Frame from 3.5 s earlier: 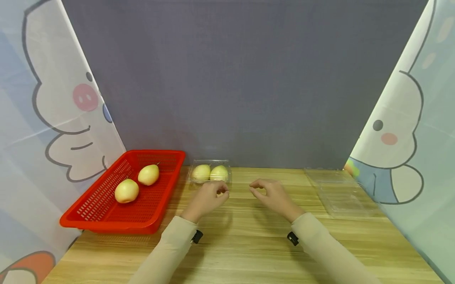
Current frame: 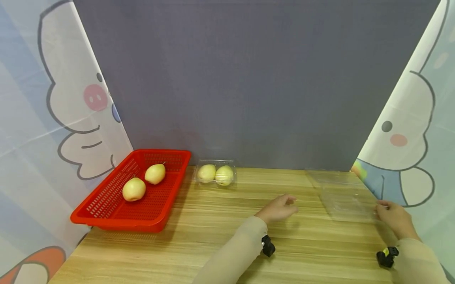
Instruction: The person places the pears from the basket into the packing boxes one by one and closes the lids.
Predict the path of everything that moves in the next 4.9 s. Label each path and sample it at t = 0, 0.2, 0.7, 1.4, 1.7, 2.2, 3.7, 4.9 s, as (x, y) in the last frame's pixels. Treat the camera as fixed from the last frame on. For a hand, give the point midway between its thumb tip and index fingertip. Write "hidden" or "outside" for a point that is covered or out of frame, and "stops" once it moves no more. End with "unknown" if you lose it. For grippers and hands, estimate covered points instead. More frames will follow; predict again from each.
clear plastic clamshell box: (340, 195) (337, 195) (325, 196) (313, 195) (309, 195) (298, 195) (270, 192) (261, 192)
left hand: (302, 206) (303, 205) (310, 205) (304, 204) (299, 203) (285, 202) (251, 198) (240, 197)

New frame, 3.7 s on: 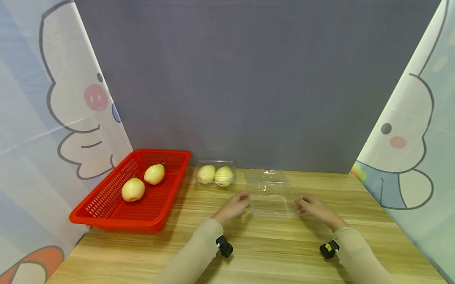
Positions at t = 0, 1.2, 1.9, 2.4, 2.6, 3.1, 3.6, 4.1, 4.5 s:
clear plastic clamshell box: (269, 193) (260, 193) stops
left hand: (250, 199) (240, 198) (239, 198) (239, 198) (239, 197) (238, 197) (235, 192) (229, 181) (217, 169)
right hand: (299, 206) (288, 205) (286, 199) stops

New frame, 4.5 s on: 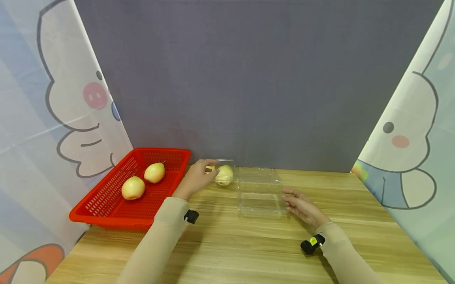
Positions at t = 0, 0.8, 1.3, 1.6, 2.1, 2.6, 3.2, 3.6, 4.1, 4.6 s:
left hand: (218, 168) (183, 155) (164, 158) (154, 162) (140, 174) (132, 184) (134, 190) (135, 190) (136, 189) (140, 186)

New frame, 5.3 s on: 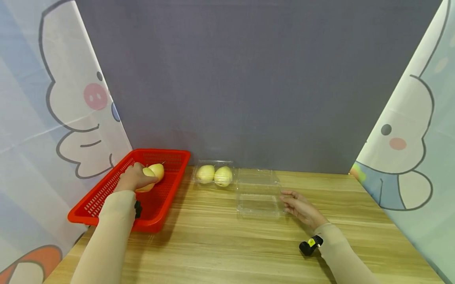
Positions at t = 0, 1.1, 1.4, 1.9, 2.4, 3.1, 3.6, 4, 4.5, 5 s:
round yellow pear: (144, 180) (162, 172) (167, 172) (174, 170) (188, 171) (211, 175) (227, 180) (243, 183) (258, 190) (264, 193)
left hand: (145, 177) (161, 168) (166, 168) (174, 167) (188, 167) (214, 172) (231, 176) (247, 179) (264, 186) (270, 189)

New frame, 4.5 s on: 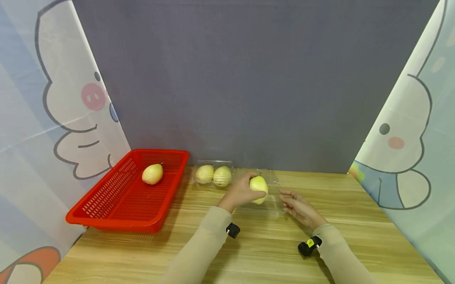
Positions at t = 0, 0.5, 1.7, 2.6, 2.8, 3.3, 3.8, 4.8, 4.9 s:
round yellow pear: (257, 189) (264, 193) (269, 200) stops
left hand: (263, 186) (270, 189) (276, 197) (277, 197) (276, 196) (275, 193) (272, 189) (241, 170) (236, 168)

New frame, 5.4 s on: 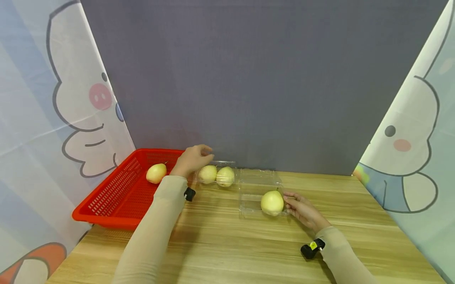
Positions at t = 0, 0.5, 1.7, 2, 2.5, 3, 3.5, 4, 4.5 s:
yellow pear with stem: (156, 174) (156, 174) (156, 174) (157, 173) (157, 172) (159, 174) (160, 179) (162, 187) (163, 188)
left hand: (212, 154) (182, 148) (155, 165) (155, 169) (155, 173) (157, 175) (158, 180) (162, 185) (161, 188)

